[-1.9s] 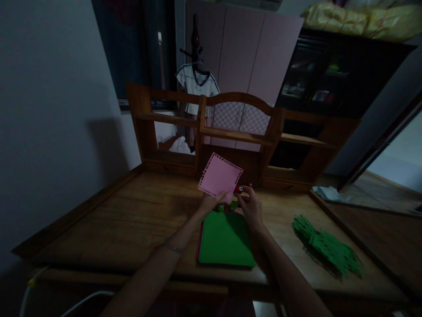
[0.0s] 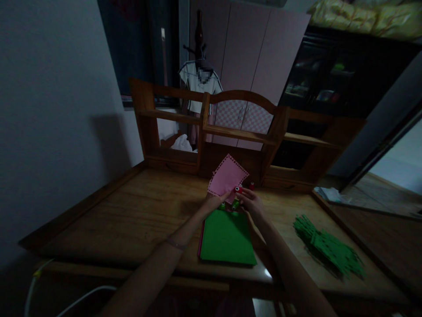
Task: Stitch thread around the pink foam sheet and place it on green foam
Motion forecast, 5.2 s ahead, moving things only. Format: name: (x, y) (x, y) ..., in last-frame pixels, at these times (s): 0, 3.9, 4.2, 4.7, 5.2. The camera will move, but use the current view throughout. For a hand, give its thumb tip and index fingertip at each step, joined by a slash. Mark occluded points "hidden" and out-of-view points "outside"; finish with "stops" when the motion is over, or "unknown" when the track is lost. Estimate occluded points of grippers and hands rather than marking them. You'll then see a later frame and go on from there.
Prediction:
pink square sheet with punched border: (228, 178) (232, 181) (233, 181) (234, 182) (236, 185)

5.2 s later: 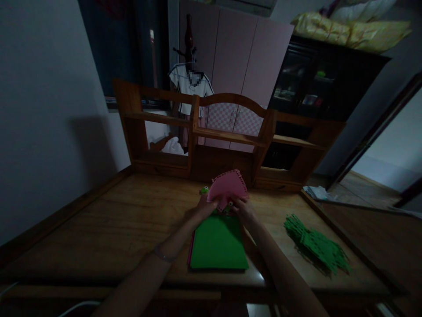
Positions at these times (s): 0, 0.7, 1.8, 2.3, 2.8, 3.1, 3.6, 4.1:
pink square sheet with punched border: (228, 188) (221, 182) (211, 175) (217, 176) (224, 179) (223, 180) (221, 178) (214, 176)
left hand: (223, 195)/(222, 193) (222, 195)/(220, 188) (218, 188)/(215, 184) (219, 189)/(220, 197) (220, 189)/(220, 191) (221, 191)/(221, 190) (223, 191)/(221, 186) (222, 192)/(220, 186)

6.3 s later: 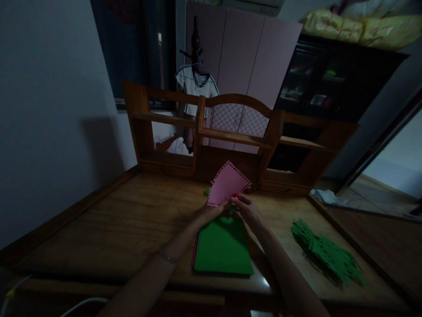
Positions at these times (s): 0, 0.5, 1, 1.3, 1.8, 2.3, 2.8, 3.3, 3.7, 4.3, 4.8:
pink square sheet with punched border: (228, 183) (229, 184) (232, 184) (225, 185) (228, 182) (229, 182) (224, 179) (218, 179) stops
left hand: (231, 199)/(230, 193) (232, 200)/(230, 191) (234, 203)/(235, 198) (231, 201)/(232, 194) (229, 196)/(231, 195) (228, 194)/(228, 191) (226, 193)/(225, 187) (226, 192)/(223, 187) (226, 193)/(224, 188) (226, 193)/(222, 185) (225, 193)/(221, 185)
right hand: (234, 200)/(234, 197) (235, 199)/(234, 198) (235, 199)/(234, 201) (235, 200)/(234, 200) (234, 201)/(232, 200) (234, 200)/(233, 199) (239, 195)/(235, 196) (245, 191)/(238, 193) stops

